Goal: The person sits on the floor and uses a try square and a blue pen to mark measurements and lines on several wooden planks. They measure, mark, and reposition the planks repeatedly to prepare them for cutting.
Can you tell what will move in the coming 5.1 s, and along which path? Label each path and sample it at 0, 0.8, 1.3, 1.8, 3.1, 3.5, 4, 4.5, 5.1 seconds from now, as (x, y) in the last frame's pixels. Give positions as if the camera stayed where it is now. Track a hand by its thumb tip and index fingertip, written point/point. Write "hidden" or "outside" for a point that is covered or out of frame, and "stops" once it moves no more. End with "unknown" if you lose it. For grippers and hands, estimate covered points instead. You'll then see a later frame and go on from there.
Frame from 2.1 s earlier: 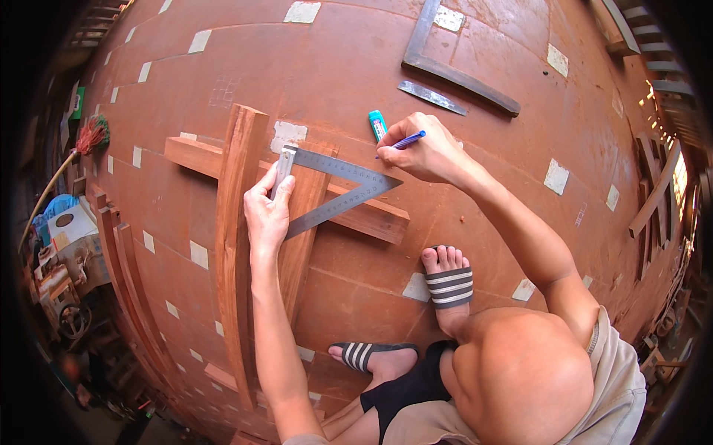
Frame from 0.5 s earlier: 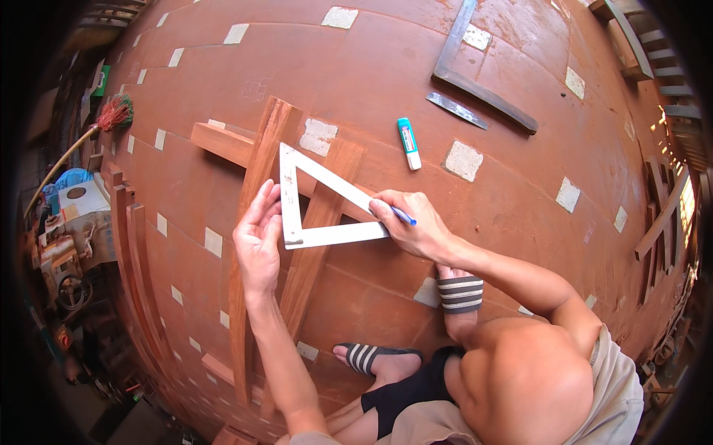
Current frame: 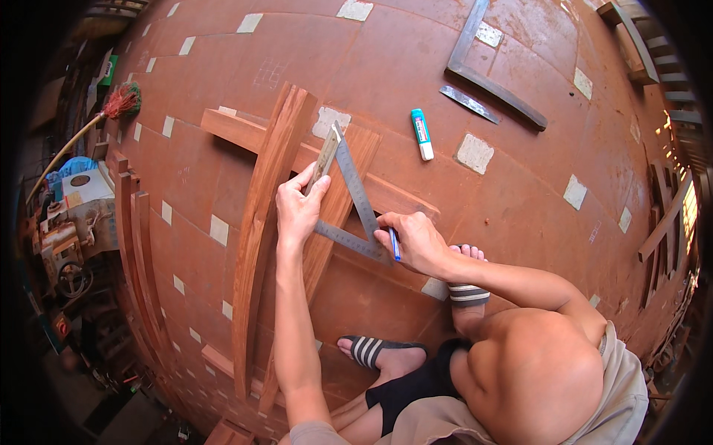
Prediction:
triangular metal try square: (344, 202) (349, 197) (350, 196) (351, 198) (307, 226) (329, 217) (319, 210) stops
blue pen: (394, 244) (404, 235) (391, 135) (398, 167) (361, 137) (378, 121) (414, 130) (425, 132) (422, 137)
long wooden plank marked T22: (312, 269) (312, 269) (312, 269) (312, 269) (286, 341) (302, 295) stops
left hand: (327, 176)/(319, 159) (331, 170)/(322, 153) (330, 171)/(321, 155) (331, 171)/(321, 155) (331, 248)/(336, 241) (343, 248)/(346, 234) (360, 241)/(335, 227) (358, 241)/(342, 225) (359, 239)/(343, 224)
right hand: (378, 233)/(380, 227) (385, 220)/(385, 212) (365, 132)/(363, 128) (375, 167)/(377, 166) (377, 167)/(346, 146) (372, 158)/(356, 117) (390, 145)/(390, 117) (400, 142)/(401, 118) (396, 143)/(397, 123)

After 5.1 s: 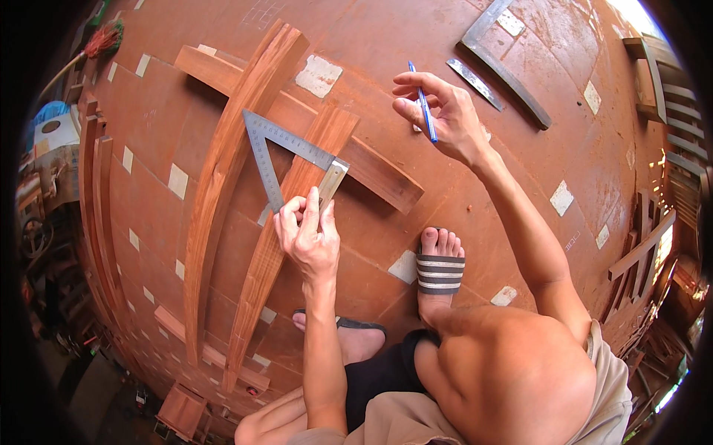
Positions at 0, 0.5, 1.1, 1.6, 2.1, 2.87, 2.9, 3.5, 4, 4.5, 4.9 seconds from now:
triangular metal try square: (292, 165) (291, 163) (293, 163) (324, 156) (428, 77) (353, 59) stops
blue pen: (423, 103) (372, 128) (355, 142) (413, 157) (464, 51) (361, 78) (369, 70) hidden hidden hidden hidden
long wooden plank marked T22: (265, 265) (265, 265) (265, 265) (265, 265) (265, 265) (259, 302) (260, 297) (256, 317) (195, 328) (143, 299) (120, 255)
left hand: (330, 205)/(315, 186) (332, 205)/(317, 184) (331, 204)/(318, 183) (371, 202)/(363, 181) (204, 272)/(191, 249) (238, 355)/(264, 346) (237, 358)/(262, 343) (234, 367)/(226, 341) (193, 371)/(182, 352) (147, 350)/(136, 324) (111, 284)/(123, 272)
right hand: (394, 103)/(397, 83) (342, 130)/(340, 127) (337, 150)/(334, 143) (386, 131)/(386, 122) (436, 40)/(443, 47) (338, 74)/(361, 76) (341, 72)/(356, 74) (399, 47)/(390, 48) outside outside (148, 54)/(176, 19)

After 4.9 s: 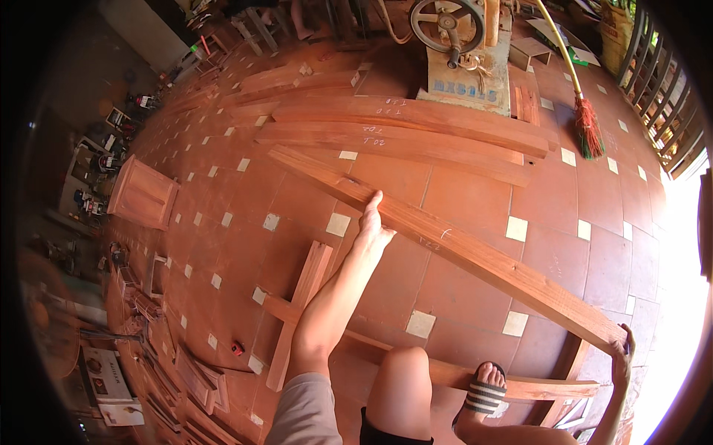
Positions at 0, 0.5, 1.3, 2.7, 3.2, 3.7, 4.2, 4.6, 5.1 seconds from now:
triangular metal try square: (575, 416) (575, 416) (575, 416) (575, 416) (575, 416) (575, 416) (584, 407) (587, 405) (625, 388)
blue pen: hidden (593, 299) (557, 164) (531, 202) (648, 275) (598, 424) (609, 420) (619, 416) (631, 410)
long wooden plank marked T22: (442, 239) (443, 180) (437, 124) (482, 279) stops
long curved wooden plank: (429, 370) (429, 370) (429, 370) (429, 370) (429, 370) (429, 370) (429, 370) (474, 363) (479, 344)
left hand: (377, 188)/(382, 197) (370, 151)/(358, 157) (324, 279)/(317, 273) (384, 324)/(377, 315) (381, 307)/(376, 300) (369, 294)/(364, 286) (417, 349)/(415, 331) (416, 369)/(425, 336) (436, 342)/(424, 328)
right hand: (619, 345)/(624, 327) (586, 290)/(590, 291) (543, 157)/(545, 164) (509, 200)/(525, 187) (626, 267)/(648, 249) (589, 415)/(600, 413) (578, 412)/(579, 422) (584, 412)/(582, 415) (622, 401)/(623, 398)

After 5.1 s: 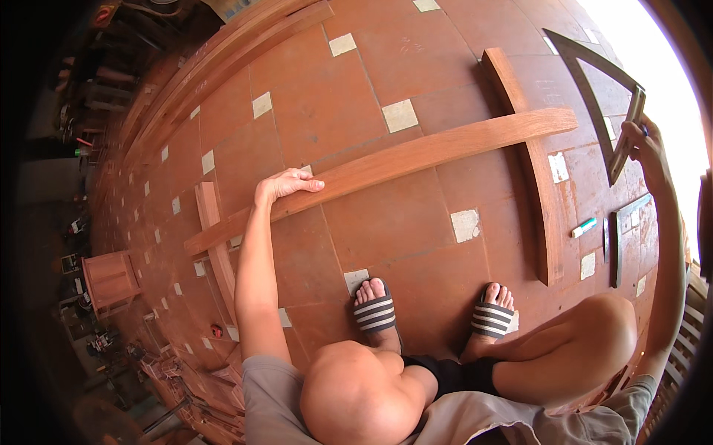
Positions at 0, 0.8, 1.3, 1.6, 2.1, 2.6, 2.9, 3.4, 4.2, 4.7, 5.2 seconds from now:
triangular metal try square: (604, 100) (307, 223) (313, 224) (316, 226) (318, 224) (316, 223) (331, 220) (333, 218) (331, 205) (250, 198) (344, 194)
blue pen: (644, 131) (339, 257) (371, 222) (350, 223) (342, 220) (353, 244) (369, 217) (367, 215) (447, 205) (578, 116) (574, 116)
long curved wooden plank: (373, 168) (338, 198) (338, 198) (338, 198) (338, 198) (338, 198) (338, 198) (338, 198) (338, 198) (401, 175) (410, 179)
left hand: (317, 192)/(310, 192) (307, 261)/(304, 228) (314, 256)/(316, 236) (314, 256)/(317, 236) (314, 252)/(317, 235) (315, 254)/(317, 235) (328, 251)/(332, 231) (331, 239)/(335, 228) (330, 242)/(331, 224) (259, 250)/(255, 225) (355, 247)/(359, 218)
right hand: (617, 122)/(618, 125) (320, 246)/(319, 255) (360, 212)/(358, 208) (337, 218)/(338, 211) (330, 216)/(331, 209) (341, 240)/(343, 236) (355, 213)/(355, 207) (351, 209)/(353, 202) (425, 189)/(423, 185) (560, 101)/(571, 97) (564, 107)/(561, 112)

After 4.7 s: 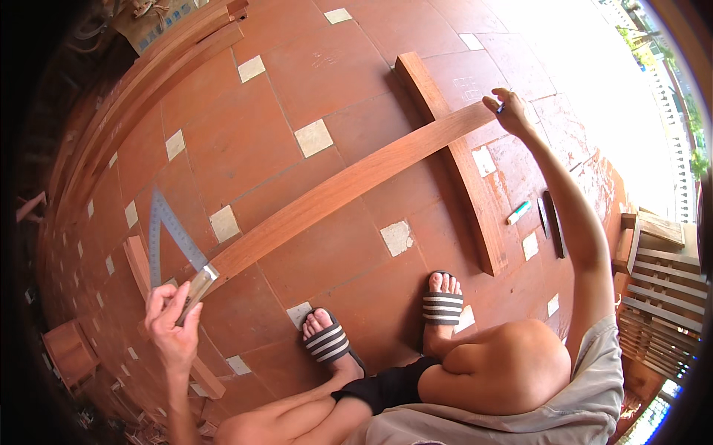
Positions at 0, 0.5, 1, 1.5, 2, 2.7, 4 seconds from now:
triangular metal try square: (176, 254) (275, 229) (353, 214) (360, 212) (360, 215) (363, 209) (371, 202)
blue pen: (500, 108) (495, 108) (517, 146) (452, 196) (428, 215) (445, 218) (448, 229)
long curved wooden plank: (323, 198) (324, 205) (336, 257) (340, 283) stops
left hand: (197, 308)/(187, 283) (292, 287)/(288, 258) (363, 265)/(371, 244) (366, 258)/(377, 239) (365, 258)/(376, 241) (370, 257)/(380, 237) (377, 253)/(386, 229)
right hand: (480, 96)/(491, 91) (484, 101)/(481, 106) (505, 135)/(505, 139) (443, 187)/(432, 182) (412, 211)/(411, 207) (426, 214)/(427, 212) (435, 224)/(435, 227)

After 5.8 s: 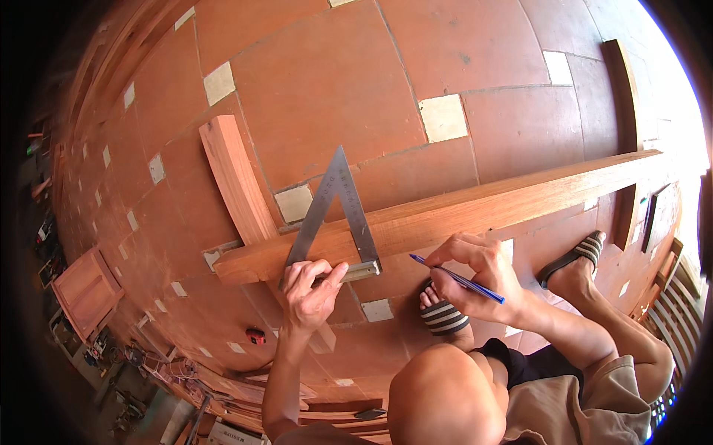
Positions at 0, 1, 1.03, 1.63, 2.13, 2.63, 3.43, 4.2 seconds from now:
triangular metal try square: (335, 222) (346, 221) (345, 221) (328, 223) (330, 221) (330, 227) (619, 241) (626, 238)
blue pen: (458, 278) (426, 292) (427, 293) (409, 271) (400, 263) (470, 275) (645, 207) (633, 233)
long curved wooden plank: (457, 211) (457, 211) (457, 211) (457, 211) (457, 211) (457, 211) (424, 166) (437, 112)
left hand: (336, 279)/(346, 265) (343, 277)/(353, 265) (342, 277)/(352, 265) (327, 276)/(335, 265) (329, 276)/(336, 264) (339, 283)/(340, 266) (587, 161)/(547, 161) (586, 169)/(561, 141)
right hand: (439, 275)/(435, 265) (409, 283)/(405, 271) (409, 284)/(406, 272) (389, 260)/(389, 254) (382, 254)/(377, 243) (450, 275)/(442, 258) (634, 219)/(638, 217) (630, 235)/(628, 235)

